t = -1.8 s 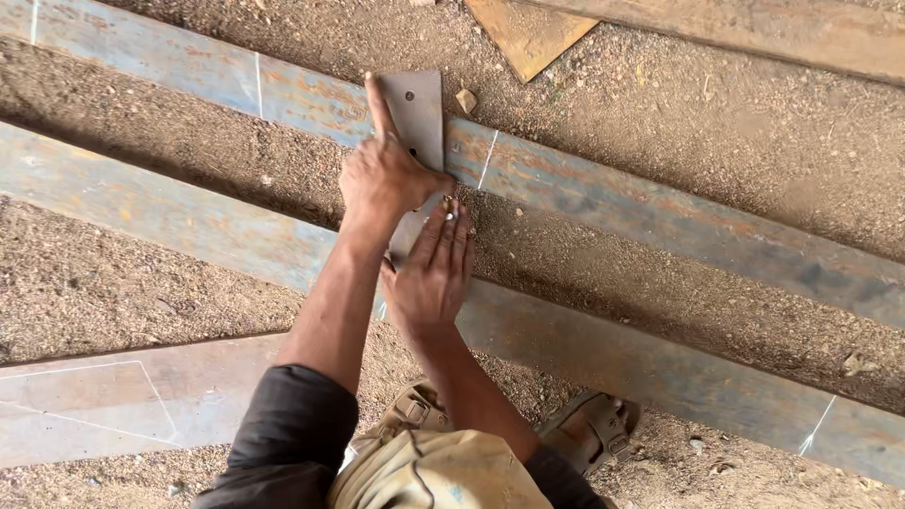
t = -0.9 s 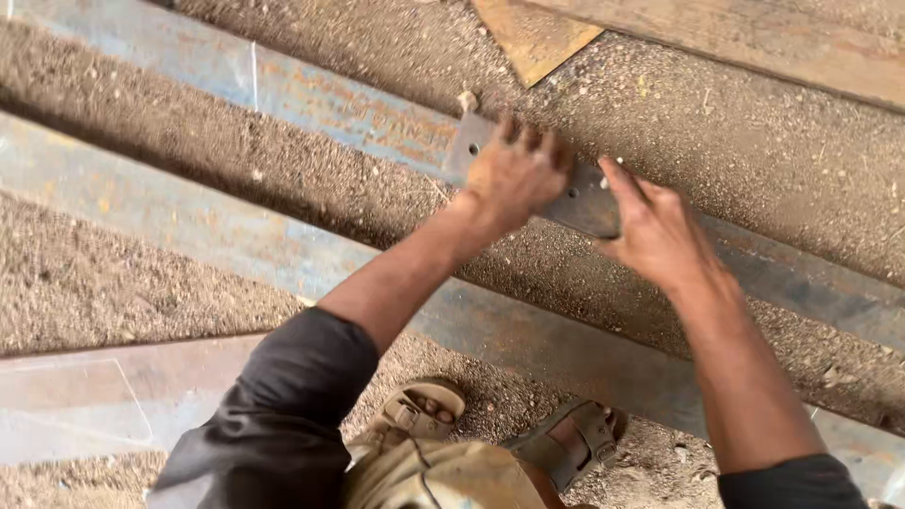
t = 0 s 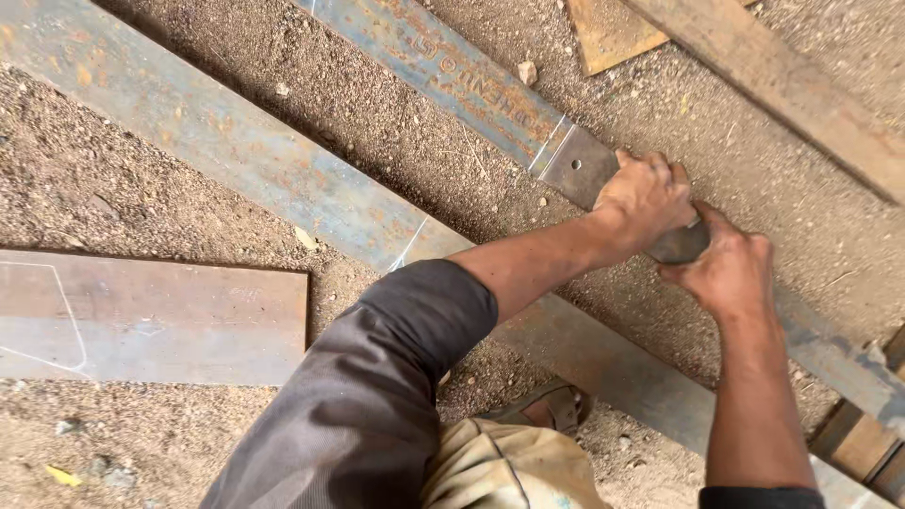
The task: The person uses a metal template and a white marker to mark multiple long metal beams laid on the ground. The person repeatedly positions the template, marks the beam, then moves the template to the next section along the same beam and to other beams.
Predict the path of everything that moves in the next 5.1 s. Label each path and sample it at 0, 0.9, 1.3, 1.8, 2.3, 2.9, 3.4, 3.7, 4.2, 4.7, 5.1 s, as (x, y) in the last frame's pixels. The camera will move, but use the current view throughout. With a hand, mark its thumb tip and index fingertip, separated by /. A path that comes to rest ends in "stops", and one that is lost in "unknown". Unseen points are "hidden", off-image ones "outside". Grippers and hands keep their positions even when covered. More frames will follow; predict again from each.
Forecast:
flat metal template with holes: (625, 195) (615, 194) (618, 188) (614, 189) (635, 209) (634, 205) (634, 203) (631, 206) (631, 208) (650, 207) (654, 212)
small white chalk marker: (694, 222) (684, 221) (687, 213) (682, 214) (713, 239) (715, 237) (714, 237) (711, 240) (717, 242) (784, 276) (747, 246)
left hand: (644, 220)/(662, 191) (625, 207)/(646, 188) (630, 207)/(646, 183) (634, 206)/(646, 182) (602, 205)/(643, 183) (622, 203)/(647, 181) (617, 199)/(639, 187) (627, 201)/(649, 182) (593, 197)/(626, 173) (723, 229)/(719, 217) (719, 221)/(696, 217)
right hand: (660, 277)/(698, 206) (655, 270)/(696, 204) (653, 263)/(693, 197) (650, 260)/(684, 195) (675, 290)/(725, 222) (677, 288)/(717, 221) (681, 290)/(722, 228) (669, 284)/(721, 217) (690, 282)/(730, 224) (782, 268)/(793, 249) (749, 253)/(749, 245)

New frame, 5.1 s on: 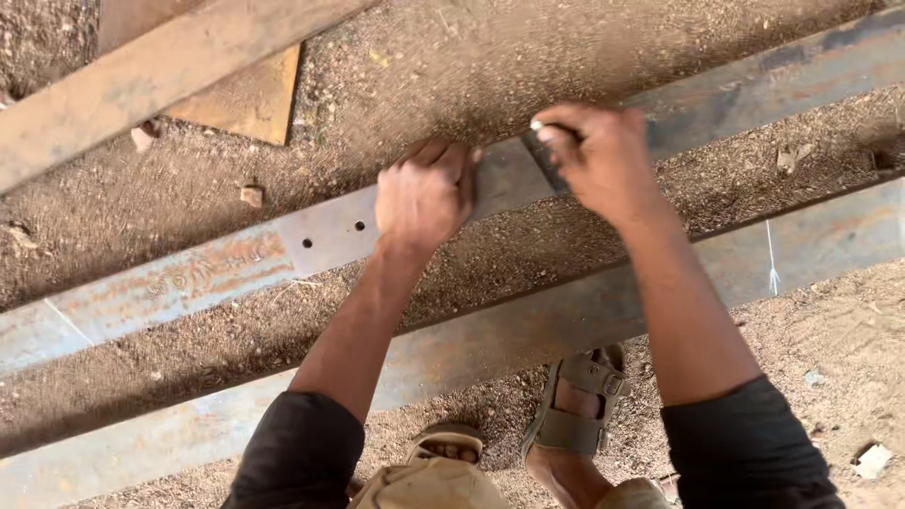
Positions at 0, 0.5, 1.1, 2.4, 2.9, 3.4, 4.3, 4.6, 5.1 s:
flat metal template with holes: (417, 205) (414, 204) (421, 204) (408, 213) (412, 211) (420, 209) (569, 128) (636, 127) (683, 109)
small white chalk marker: (539, 126) (525, 135) (602, 237) (775, 287) outside (705, 104) (692, 116) (723, 92) (765, 60)
left hand: (475, 149)/(463, 160) (478, 149)/(467, 152) (477, 143)/(468, 150) (472, 141)/(458, 157) (473, 155)/(454, 161) (475, 241)/(455, 141) (621, 111)/(515, 172) (718, 127)/(582, 163) (658, 154)/(675, 104)
right hand: (545, 131)/(540, 122) (539, 141)/(531, 132) (610, 246)/(602, 243) (768, 291)/(780, 288) outside (709, 109)/(685, 100) (643, 222)/(694, 123) (734, 161)/(728, 73) (790, 127)/(755, 48)

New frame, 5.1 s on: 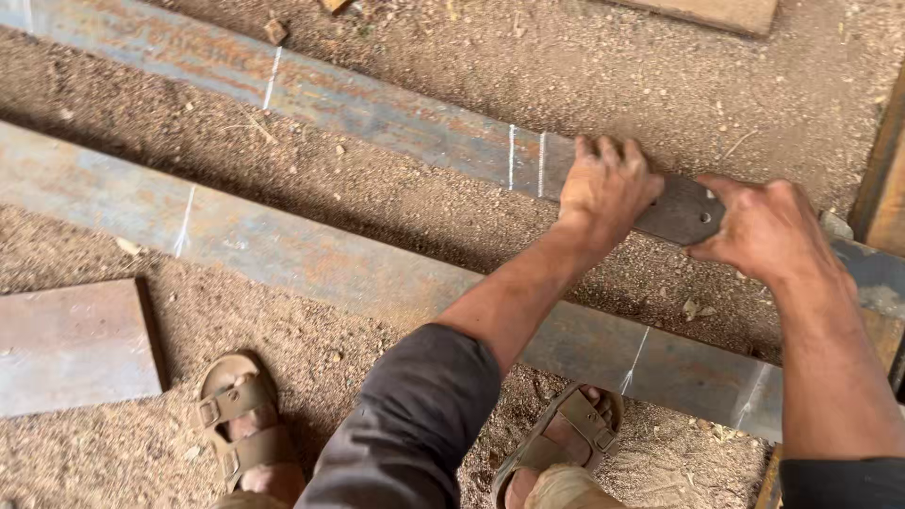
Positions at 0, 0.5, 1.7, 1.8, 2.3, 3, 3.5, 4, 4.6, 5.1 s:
flat metal template with holes: (636, 194) (614, 188) (635, 193) (637, 195) (639, 196) (631, 196) (632, 194) (615, 195) (655, 186) (660, 187)
small white chalk marker: (710, 194) (686, 190) (724, 199) (735, 203) (738, 205) (733, 205) (740, 206) (773, 221) (770, 204) (721, 326)
left hand: (599, 213)/(633, 184) (589, 202)/(610, 175) (593, 198)/(617, 168) (586, 191)/(615, 163) (586, 188)/(612, 166) (577, 191)/(617, 159) (598, 199)/(620, 150) (721, 204)/(688, 200) (742, 184)/(712, 187) (744, 183)/(712, 187)
right hand: (700, 256)/(708, 182) (675, 235)/(678, 169) (705, 261)/(725, 181) (712, 263)/(734, 184) (712, 253)/(740, 183) (712, 254)/(736, 186) (710, 254)/(746, 190) (775, 231)/(777, 219) (772, 211)/(776, 209) (730, 320)/(719, 326)

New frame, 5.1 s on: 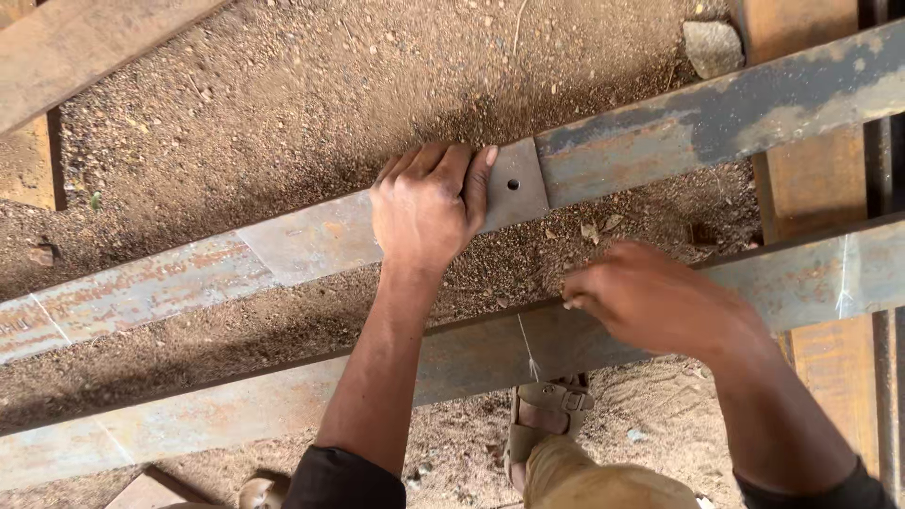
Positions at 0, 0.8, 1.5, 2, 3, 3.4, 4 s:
flat metal template with holes: (396, 213) (394, 222) (397, 215) (391, 220) (386, 232) (412, 234) (553, 194)
small white chalk marker: (568, 298) (584, 319) (696, 66) (685, 68) (711, 131) (597, 240) (684, 136)
left hand: (485, 142)/(466, 159) (485, 148)/(466, 167) (482, 143)/(463, 169) (482, 149)/(459, 174) (494, 256)/(474, 152) (468, 248)/(430, 178) (582, 174)/(476, 139)
right hand: (575, 287)/(569, 297) (588, 315)/(578, 316) (699, 72)/(705, 58) (694, 51)/(697, 46) (714, 136)/(713, 112) (600, 237)/(597, 218) (626, 213)/(664, 141)

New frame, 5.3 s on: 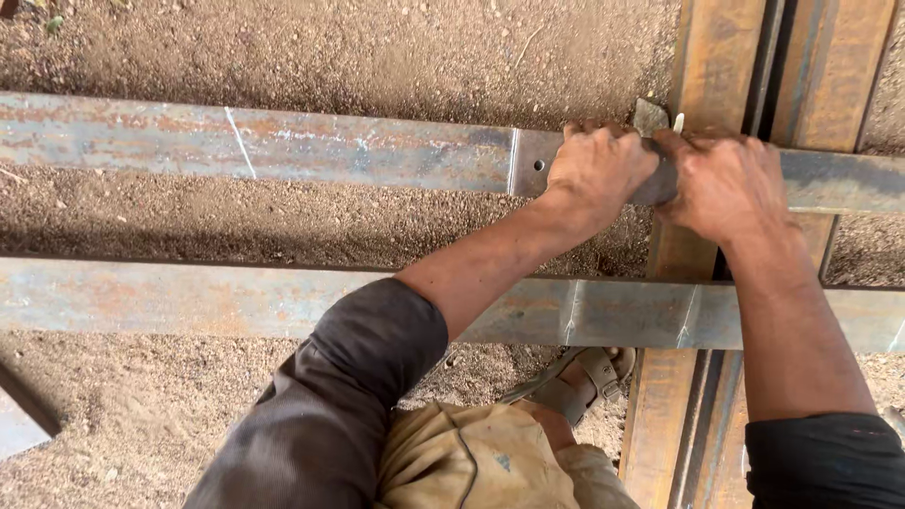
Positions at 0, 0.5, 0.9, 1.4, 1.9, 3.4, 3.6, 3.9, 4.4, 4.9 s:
flat metal template with holes: (611, 167) (607, 166) (610, 167) (633, 169) (632, 169) (639, 172) (636, 171) (631, 170) (645, 170) (648, 171)
small white chalk marker: (679, 124) (676, 123) (678, 123) (741, 126) (741, 129) (857, 142) (845, 149) (817, 141) (766, 150) (750, 165)
left hand: (608, 182)/(625, 163) (612, 178)/(625, 160) (600, 191)/(621, 157) (614, 173)/(617, 124) (608, 184)/(629, 127) (675, 174)/(641, 142) (687, 148)/(636, 148) (679, 143)/(638, 144) (688, 143)/(644, 139) (688, 144)/(638, 148)
right hand: (664, 213)/(660, 131) (663, 212)/(658, 130) (661, 215)/(661, 134) (717, 209)/(723, 132) (715, 215)/(725, 139) (804, 173)/(821, 148) (821, 171)/(814, 159) (828, 154)/(822, 135) (777, 158)/(773, 154) (761, 180)/(754, 175)

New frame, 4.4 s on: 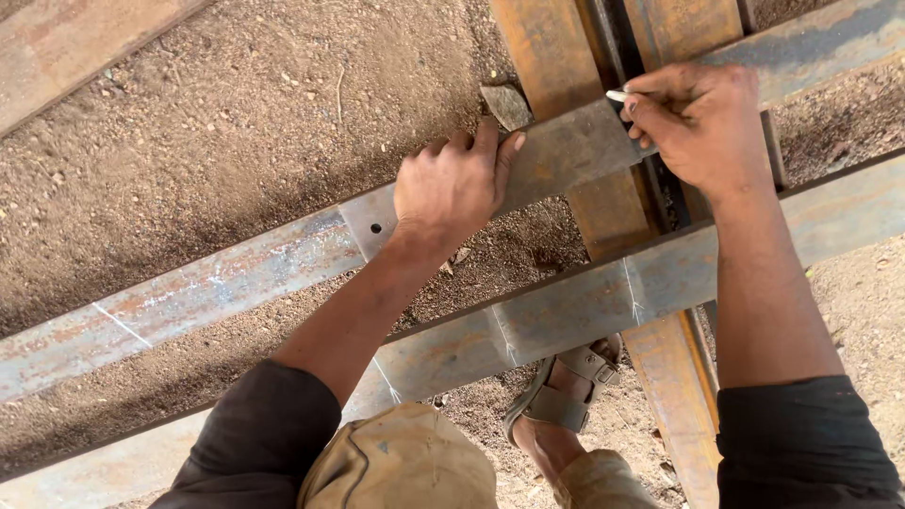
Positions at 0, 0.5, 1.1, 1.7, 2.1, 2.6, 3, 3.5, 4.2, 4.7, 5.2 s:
flat metal template with holes: (492, 181) (496, 180) (493, 175) (513, 177) (510, 168) (494, 175) (489, 183) (444, 287) outside (835, 72) (754, 68)
small white chalk marker: (619, 96) (619, 112) (642, 94) (734, 168) (785, 209) (831, 505) outside outside outside outside outside
left hand: (514, 140)/(482, 145) (517, 139)/(481, 158) (512, 137)/(477, 153) (519, 134)/(491, 151) (517, 134)/(491, 149) (532, 177)/(500, 115) (517, 216)/(500, 117) (498, 319)/(418, 257) outside/(850, 281) outside/(771, 145) (843, 53)/outside
right hand: (634, 100)/(629, 97) (637, 125)/(629, 120) (655, 102)/(657, 96) (660, 152)/(638, 139) (813, 224)/(804, 214) outside/(830, 506) outside outside outside outside (863, 53)/outside

